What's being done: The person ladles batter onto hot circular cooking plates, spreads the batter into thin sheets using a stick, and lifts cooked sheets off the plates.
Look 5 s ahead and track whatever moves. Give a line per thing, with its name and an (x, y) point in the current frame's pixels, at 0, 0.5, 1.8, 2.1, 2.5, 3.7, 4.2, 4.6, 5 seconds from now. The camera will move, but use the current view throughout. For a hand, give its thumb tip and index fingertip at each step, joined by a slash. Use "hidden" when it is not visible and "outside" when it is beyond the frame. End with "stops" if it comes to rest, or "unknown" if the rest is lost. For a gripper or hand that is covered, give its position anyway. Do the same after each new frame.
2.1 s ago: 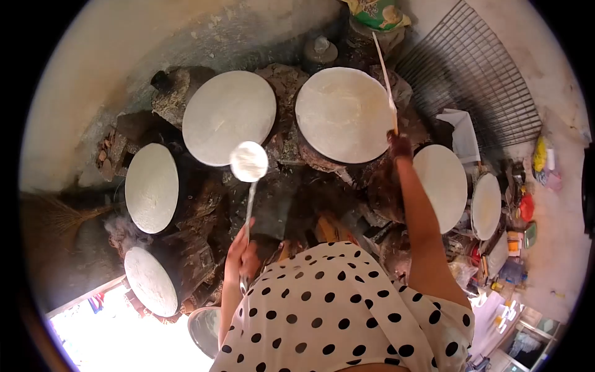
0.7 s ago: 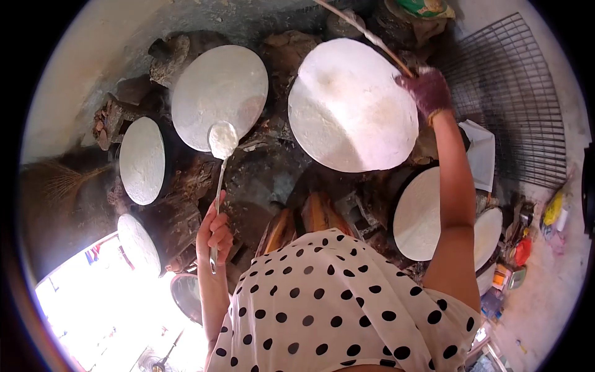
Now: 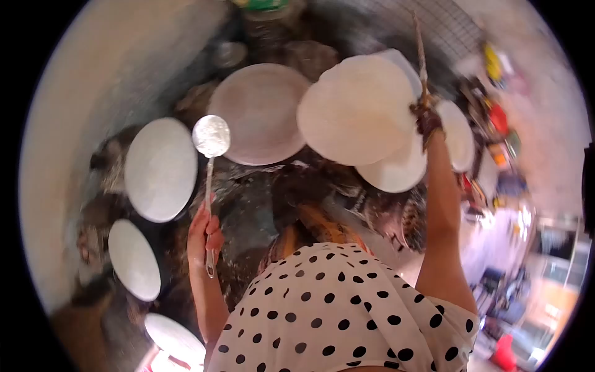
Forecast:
metal ladle: (211, 160) (315, 121) (308, 59) (292, 89) (277, 80) (186, 171) (192, 187) (199, 196) (199, 203)
long wooden spreading stick: (422, 65) (463, 92) (434, 131) (336, 116) (319, 128) (268, 99) (267, 99) (272, 93) (256, 107)
thin round white sheet: (358, 110) (465, 137) (455, 134) stops
left hand: (205, 211)/(212, 196) (292, 157)/(302, 148) (290, 99)/(291, 90) (279, 108)/(282, 104) (260, 113)/(261, 98) (201, 214)/(199, 199) (214, 230)/(211, 215) (223, 237)/(219, 223) (224, 242)/(220, 228)
right hand: (413, 107)/(412, 107) (487, 132)/(487, 131) (433, 164)/(436, 152) (367, 159)/(368, 143) (333, 170)/(337, 156) (294, 132)/(294, 126) (291, 123)/(291, 116) (295, 120)/(297, 110) (293, 125)/(293, 116)

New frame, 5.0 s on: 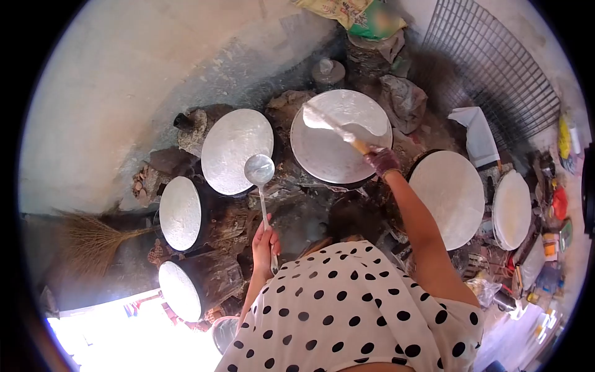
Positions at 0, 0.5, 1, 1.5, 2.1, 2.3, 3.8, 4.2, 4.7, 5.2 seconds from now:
metal ladle: (261, 188) (262, 187) (260, 193) (263, 216) (254, 229) (244, 235) (259, 224) (271, 213) (272, 208) (286, 208)
long wooden spreading stick: (338, 128) (351, 112) (338, 137) (345, 152) (317, 148) (316, 165) (326, 180) (356, 177) (354, 133) (363, 159)
left hand: (268, 227)/(270, 216) (269, 224)/(270, 212) (267, 227)/(268, 216) (275, 251)/(274, 240) (261, 263)/(263, 251) (251, 270)/(253, 258) (258, 261)/(262, 248) (270, 251)/(275, 239) (272, 249)/(276, 236) (278, 259)/(281, 244)
right hand: (365, 155)/(368, 147) (373, 140)/(375, 130) (380, 146)/(373, 138) (386, 147)/(380, 142) (330, 192)/(336, 195) (317, 198)/(317, 206) (351, 216)/(355, 216) (373, 204)/(371, 208) (375, 177)/(376, 172) (374, 180)/(376, 178)

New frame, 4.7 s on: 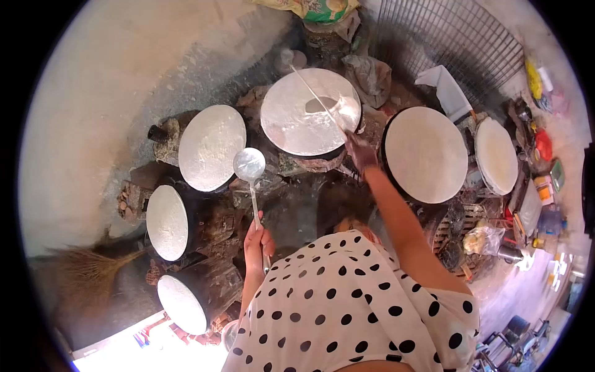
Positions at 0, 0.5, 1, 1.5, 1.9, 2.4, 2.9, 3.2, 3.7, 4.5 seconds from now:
metal ladle: (252, 184) (265, 180) (262, 187) (278, 172) (286, 132) (258, 150) (233, 243) (223, 270) (191, 288) (182, 308)
long wooden spreading stick: (321, 102) (335, 127) (325, 120) (329, 122) (317, 137) (326, 136) (339, 148) (313, 135) (208, 199) (179, 242)
left hand: (259, 226)/(261, 214) (267, 235)/(268, 219) (269, 236)/(270, 221) (277, 202)/(280, 193) (296, 149)/(300, 153) (256, 189)/(265, 179) (241, 270)/(245, 260) (232, 288)/(233, 281) (209, 309)/(209, 299) (196, 316)/(195, 309)
right hand: (350, 140)/(350, 136) (350, 145)/(352, 144) (346, 141)/(346, 136) (348, 144)/(347, 139) (336, 165)/(337, 162) (335, 157)/(337, 156) (340, 186)/(347, 182) (319, 153)/(326, 153) (231, 218)/(242, 221) (190, 255)/(197, 251)

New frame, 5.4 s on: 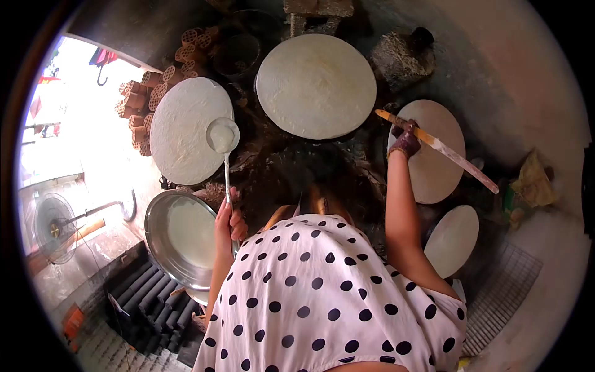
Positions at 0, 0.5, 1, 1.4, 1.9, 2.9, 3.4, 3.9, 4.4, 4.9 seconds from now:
metal ladle: (226, 157) (227, 169) (231, 169) (224, 172) (234, 193) (219, 205) (219, 206) (214, 210) (212, 207) (221, 195)
long wooden spreading stick: (437, 145) (432, 139) (434, 136) (390, 149) (383, 152) (357, 139) (250, 100) (242, 102) (235, 94) (296, 26)
thin round white sheet: (316, 86) (316, 86) (316, 86) (316, 86) (316, 86) (316, 86) (316, 86) (316, 86) (316, 86) (328, 79)
left hand: (228, 204)/(233, 190) (230, 215)/(235, 200) (233, 215)/(237, 200) (228, 218)/(233, 202) (238, 228)/(243, 215) (226, 239)/(230, 226) (227, 240)/(231, 227) (225, 246)/(229, 233) (224, 246)/(229, 232) (230, 239)/(235, 224)
right hand: (412, 119)/(407, 122) (410, 113)/(403, 117) (408, 111)/(405, 113) (362, 145)/(358, 137) (346, 140)/(347, 143) (300, 138)/(302, 131) (280, 125)/(288, 114) (262, 109)/(268, 85) (262, 98)/(261, 76) (317, 61)/(325, 40)

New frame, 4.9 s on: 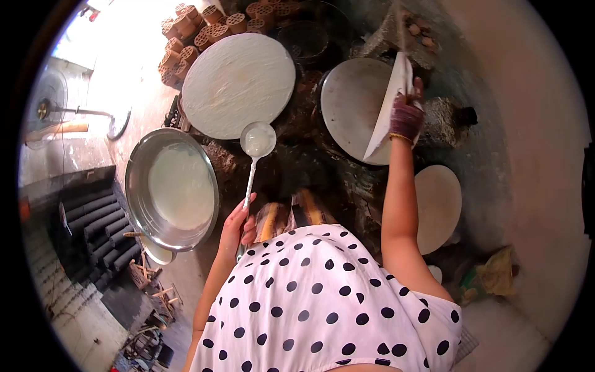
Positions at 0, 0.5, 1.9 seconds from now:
metal ladle: (255, 161) (355, 217) (443, 311)
long wooden spreading stick: (403, 56) (502, 326) (384, 368)
thin round white sheet: (390, 110) (470, 257) (407, 355)
left hand: (245, 209)/(253, 195) (305, 241)/(320, 236) (441, 311)/(437, 307)
right hand: (401, 94)/(417, 82) (484, 311)/(484, 313) (387, 353)/(387, 350)

